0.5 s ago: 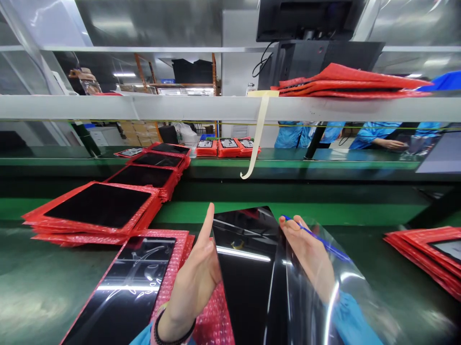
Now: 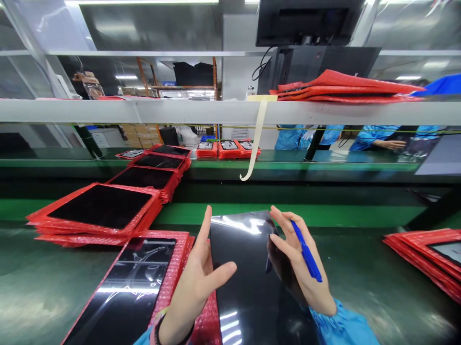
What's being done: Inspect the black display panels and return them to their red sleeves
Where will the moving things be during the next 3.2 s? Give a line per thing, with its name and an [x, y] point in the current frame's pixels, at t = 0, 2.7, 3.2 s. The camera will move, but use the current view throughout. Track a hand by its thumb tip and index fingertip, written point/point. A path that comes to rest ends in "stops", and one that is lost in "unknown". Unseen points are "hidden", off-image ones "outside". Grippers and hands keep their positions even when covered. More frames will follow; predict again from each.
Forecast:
blue pen: [306, 251] [283, 320] [285, 334]
black display panel: [252, 283] [118, 305] [118, 305]
left hand: [230, 253]/[207, 211] [111, 272]/[106, 260] [196, 300]/[199, 286]
right hand: [274, 233]/[282, 218] [260, 301]/[257, 313] [252, 315]/[266, 333]

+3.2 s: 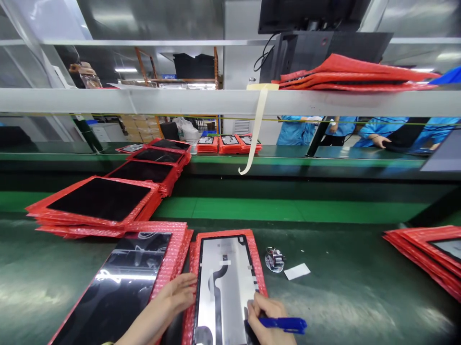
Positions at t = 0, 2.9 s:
blue pen: [279, 324] [294, 262]
black display panel: [225, 290] [219, 232]
left hand: [192, 290]/[196, 277] [194, 223]/[187, 203]
right hand: [247, 305]/[261, 322] [257, 240]/[257, 257]

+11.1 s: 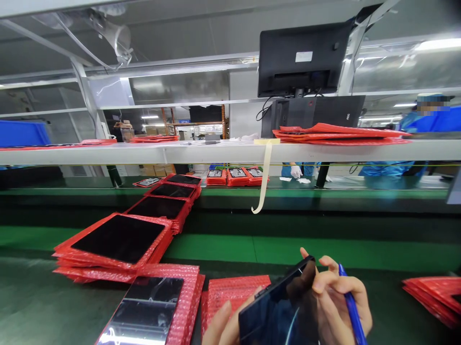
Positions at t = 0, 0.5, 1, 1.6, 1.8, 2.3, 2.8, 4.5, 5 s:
blue pen: [352, 309] [341, 306] [349, 314] [353, 293] [362, 302] [354, 297] [327, 328] hidden hidden
black display panel: [281, 311] [273, 310] [272, 307] [276, 307] [274, 309] [276, 316] outside outside outside
red bubble-wrap sleeve: [234, 299] [234, 299] [234, 299] [234, 299] [234, 299] [234, 299] hidden [249, 330] outside
right hand: [322, 288]/[340, 293] [307, 276]/[317, 278] [300, 269]/[312, 274] [316, 259]/[317, 262] [312, 260]/[322, 265] [306, 261]/[317, 260] [301, 289]/[304, 278] unknown

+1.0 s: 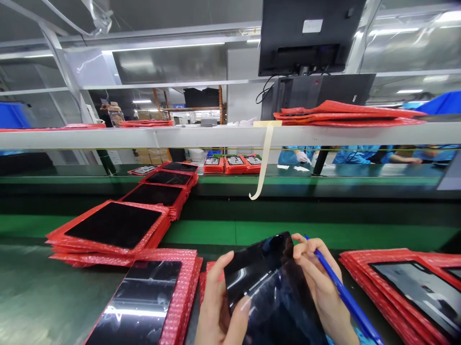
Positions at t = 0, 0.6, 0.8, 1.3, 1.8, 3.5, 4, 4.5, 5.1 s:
blue pen: [344, 293] [347, 273] [356, 281] [349, 277] [320, 304] hidden hidden outside outside
black display panel: [274, 297] [276, 294] [274, 294] [276, 302] [325, 339] [246, 328] [128, 341] [139, 337] [143, 335]
red bubble-wrap sleeve: [212, 287] [212, 287] [212, 287] [212, 287] hidden [245, 309] [141, 325] [148, 329] [155, 331]
left hand: [245, 286]/[235, 255] [231, 283]/[240, 246] [229, 276]/[237, 243] [228, 267]/[237, 241] [226, 284]/[217, 258] [217, 336]/[213, 302] [104, 319]/[114, 298] [126, 306]/[120, 295] [206, 344]/[207, 323]
right hand: [297, 252]/[309, 256] [313, 242]/[314, 245] [309, 243]/[318, 247] [303, 244]/[314, 243] [296, 269]/[300, 259] unknown

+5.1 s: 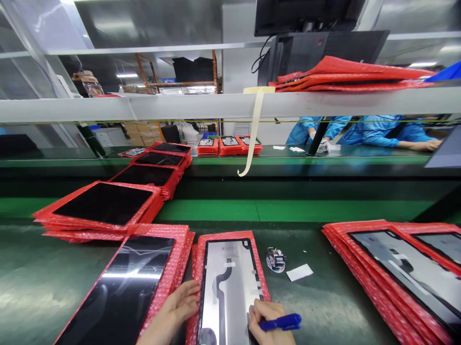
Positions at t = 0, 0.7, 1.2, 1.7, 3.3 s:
blue pen: [277, 323] [307, 321] [317, 301] [331, 272] [330, 268]
black display panel: [230, 292] [239, 295] [233, 251] [224, 227] [264, 226]
left hand: [196, 300]/[197, 284] [221, 276]/[216, 251] [203, 230]/[189, 205] [191, 227]/[178, 206] unknown
right hand: [250, 310]/[262, 327] [275, 290]/[266, 299] unknown

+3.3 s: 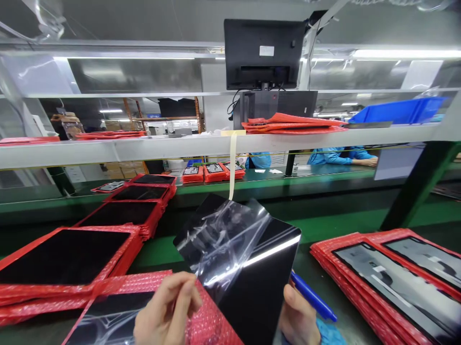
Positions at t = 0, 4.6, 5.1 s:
blue pen: [312, 295] [306, 275] [297, 269]
black display panel: [241, 264] [240, 287] [244, 282]
right hand: [282, 282]/[268, 255] [283, 260]/[290, 266] [268, 250]/[279, 250]

